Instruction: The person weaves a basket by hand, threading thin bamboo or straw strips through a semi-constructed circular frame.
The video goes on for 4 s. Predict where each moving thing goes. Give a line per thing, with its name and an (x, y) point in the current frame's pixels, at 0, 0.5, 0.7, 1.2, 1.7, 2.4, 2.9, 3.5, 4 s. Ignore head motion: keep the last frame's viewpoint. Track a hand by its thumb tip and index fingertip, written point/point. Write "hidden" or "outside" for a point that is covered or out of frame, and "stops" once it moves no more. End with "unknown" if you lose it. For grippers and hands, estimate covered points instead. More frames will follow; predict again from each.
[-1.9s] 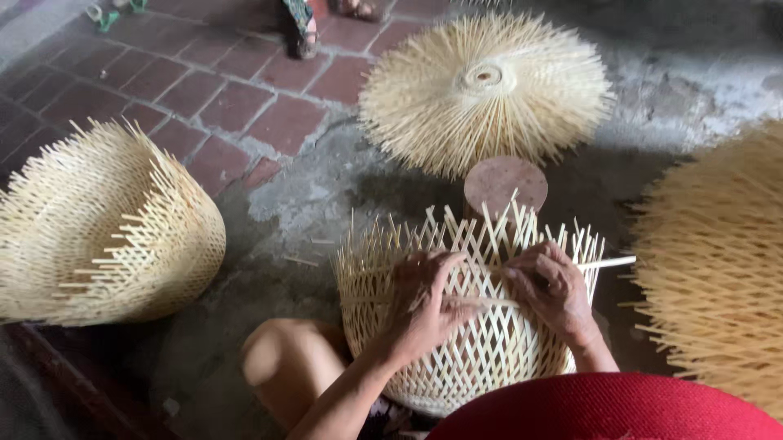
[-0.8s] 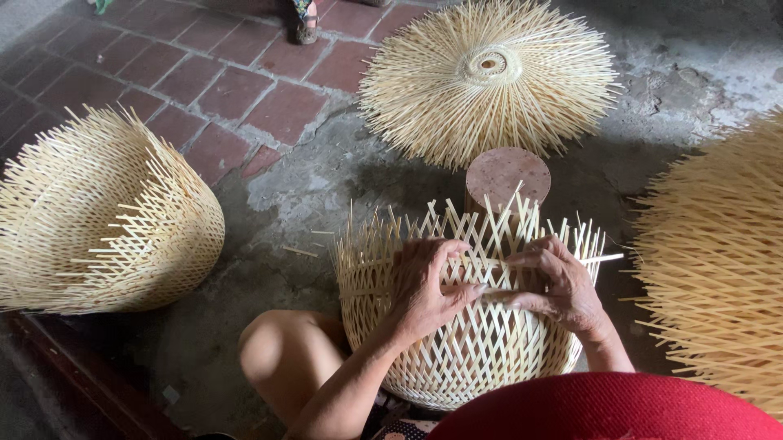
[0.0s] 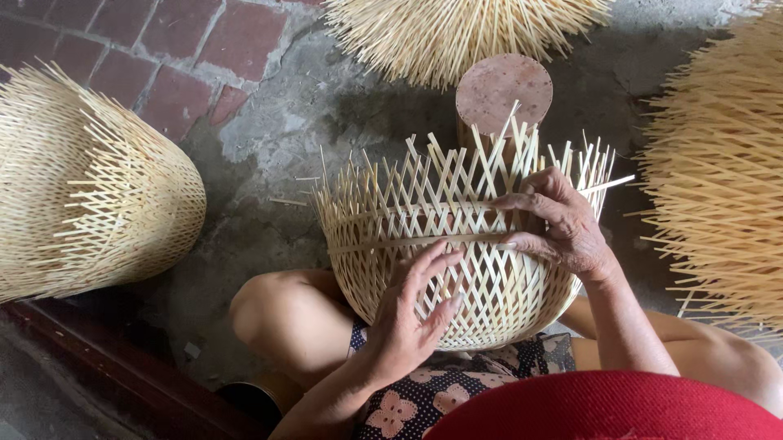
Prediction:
long thin bamboo strip: (563, 196) (552, 199) (548, 199) (545, 202) (549, 203) (550, 207) (553, 205) (560, 203) (569, 201)
left hand: (456, 299)/(432, 244) (452, 298)/(442, 246) (453, 296)/(443, 247) (443, 302)/(424, 250) (443, 303)/(429, 250) (441, 301)/(439, 256) (433, 310)/(420, 280) (456, 222)/(453, 207) (465, 184)/(459, 177)

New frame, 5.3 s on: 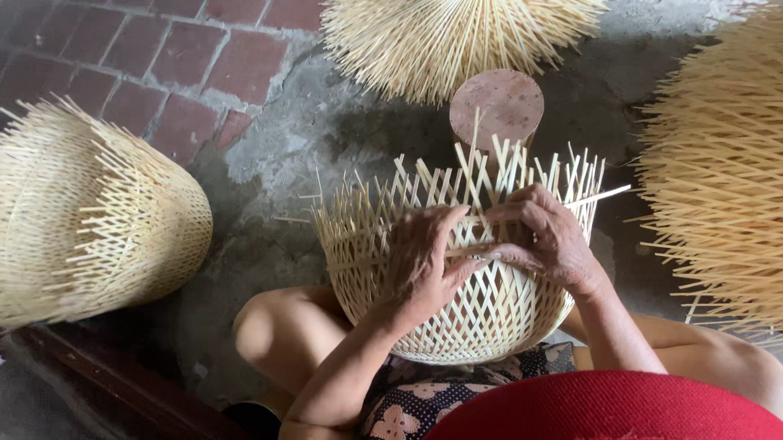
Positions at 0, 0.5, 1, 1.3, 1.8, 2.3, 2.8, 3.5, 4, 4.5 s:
long thin bamboo strip: (553, 208) (591, 210) (612, 209) (612, 202) (593, 209) (637, 202) (656, 198) (638, 192) (635, 204) (639, 201)
left hand: (484, 262)/(458, 209) (487, 243)/(469, 214) (478, 219)/(464, 208) (480, 198)/(466, 191) (470, 200)/(454, 189) (487, 225)/(483, 205) (482, 226)/(484, 213) stops
right hand: (488, 255)/(491, 214) (560, 227)/(563, 227) (541, 241)/(538, 230) (506, 265)/(518, 212) (514, 262)/(521, 229) (523, 213)/(523, 194) (509, 211)/(509, 188) (490, 197)/(493, 183) (509, 199)/(508, 194) (491, 210)/(486, 206)

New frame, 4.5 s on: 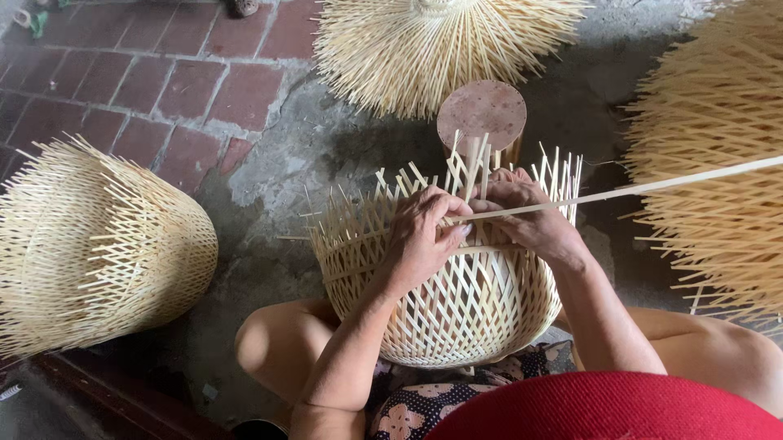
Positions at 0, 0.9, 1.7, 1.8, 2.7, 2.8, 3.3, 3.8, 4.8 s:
partly woven bamboo basket: (443, 264) (449, 269) (446, 270) (448, 272) (454, 243) (448, 243) (450, 254) (453, 266) (450, 267)
long thin bamboo strip: (618, 193) (565, 207) (535, 214) (533, 216) (560, 202) (561, 203) (557, 209) (536, 217) (538, 219)
left hand: (469, 228)/(462, 212) (468, 234)/(463, 206) (466, 226)/(463, 198) (466, 227)/(462, 198) (446, 279)/(437, 239) (448, 297)/(436, 248) (445, 294)/(434, 253) (444, 211)/(433, 204) (449, 210)/(442, 179)
right hand: (476, 212)/(471, 208) (521, 211)/(519, 200) (492, 231)/(482, 213) (493, 229)/(483, 213) (493, 243)/(473, 219) (493, 246)/(464, 228) (485, 241)/(460, 227) (492, 233)/(494, 202) (492, 236)/(492, 215)

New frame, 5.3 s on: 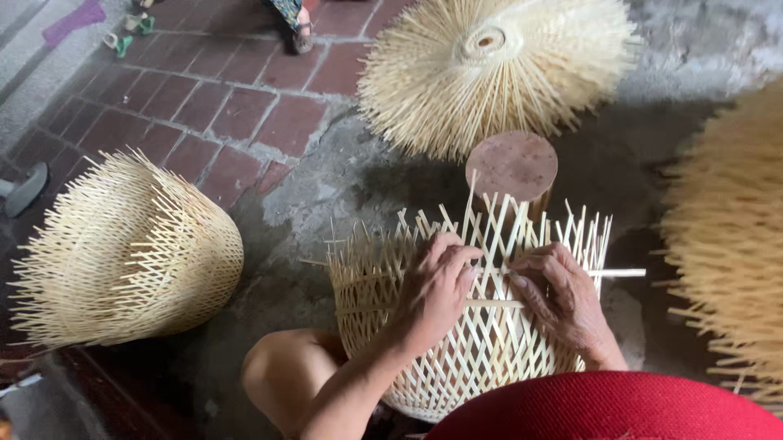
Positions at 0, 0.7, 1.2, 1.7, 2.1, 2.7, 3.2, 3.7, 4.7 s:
partly woven bamboo basket: (465, 312) (442, 310) (427, 314) (427, 316) (424, 313) (436, 306) (440, 301) (436, 307) (445, 302)
long thin bamboo strip: (558, 273) (554, 273) (546, 271) (536, 271) (543, 269) (565, 266) (562, 261) (571, 271) (574, 271)
left hand: (475, 271)/(475, 251) (472, 300)/(467, 261) (464, 298)/(457, 266) (462, 300)/(457, 267) (459, 301)/(454, 268) (468, 302)/(464, 268) (471, 294)/(466, 258) (463, 301)/(457, 263) (464, 276)/(470, 252)
right hand: (514, 280)/(514, 265) (503, 277)/(503, 269) (487, 263)/(482, 242) (468, 255)/(466, 246) (478, 240)/(476, 234) (510, 300)/(521, 251) (512, 303)/(519, 252) (535, 258)/(540, 255) (562, 285)/(574, 284)

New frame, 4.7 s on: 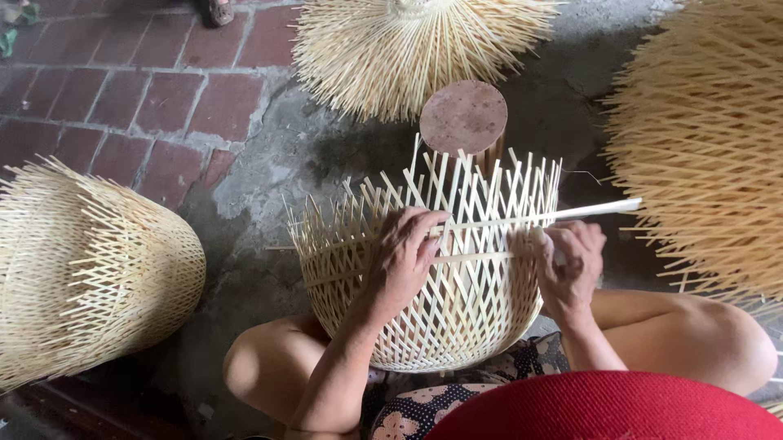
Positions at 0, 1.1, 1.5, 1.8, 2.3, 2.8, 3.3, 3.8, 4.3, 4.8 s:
long thin bamboo strip: (538, 218) (573, 210) (574, 213) (573, 214) (580, 215) (594, 218) (589, 210) (569, 217) (539, 222) (518, 234)
left hand: (440, 241)/(442, 217) (453, 231)/(445, 216) (458, 234)/(445, 226) (458, 235)/(452, 223) (463, 251)/(452, 226) (463, 248)/(452, 230) (462, 231)/(453, 231) (441, 240)/(451, 231) (445, 252)/(444, 235) (451, 254)/(462, 246)
right hand: (530, 233)/(540, 230) (479, 235)/(477, 220) (480, 239)/(477, 225) (476, 235)/(474, 222) (483, 227)/(478, 218) (478, 212)/(479, 200) (500, 237)/(502, 232) (493, 233)/(491, 233) (476, 225)/(486, 201) (487, 242)/(485, 237)

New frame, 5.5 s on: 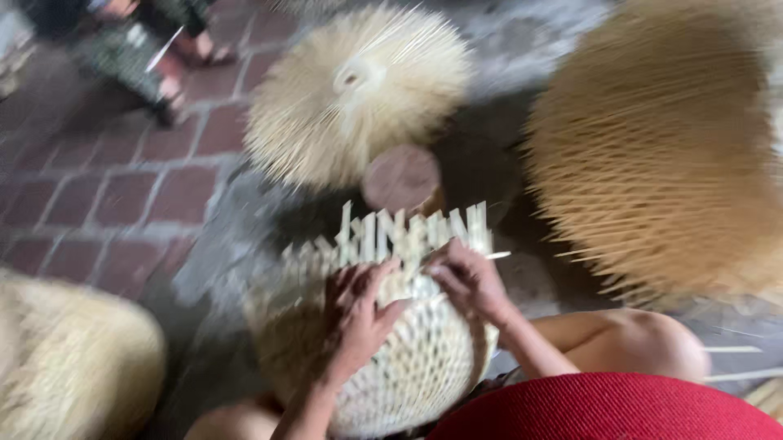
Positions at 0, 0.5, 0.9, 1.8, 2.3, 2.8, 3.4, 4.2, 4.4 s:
long thin bamboo strip: (459, 262) (454, 272) (471, 269) (493, 265) (504, 275) (501, 263) (475, 263) (472, 269) (468, 273)
left hand: (410, 301)/(400, 270) (409, 323)/(387, 273) (405, 313)/(396, 275) (395, 301)/(388, 292) (403, 300)/(398, 291) (402, 285)/(394, 289) (401, 297)/(397, 287) (397, 301)/(394, 293) (397, 300)/(392, 295)
right hand: (431, 271)/(429, 270) (429, 284)/(428, 282) (477, 288)/(481, 283) (408, 272)/(409, 254) (403, 280)/(412, 279) (438, 293)/(436, 291) (441, 278)/(440, 264) (416, 290)/(425, 287) (408, 280)/(426, 268)

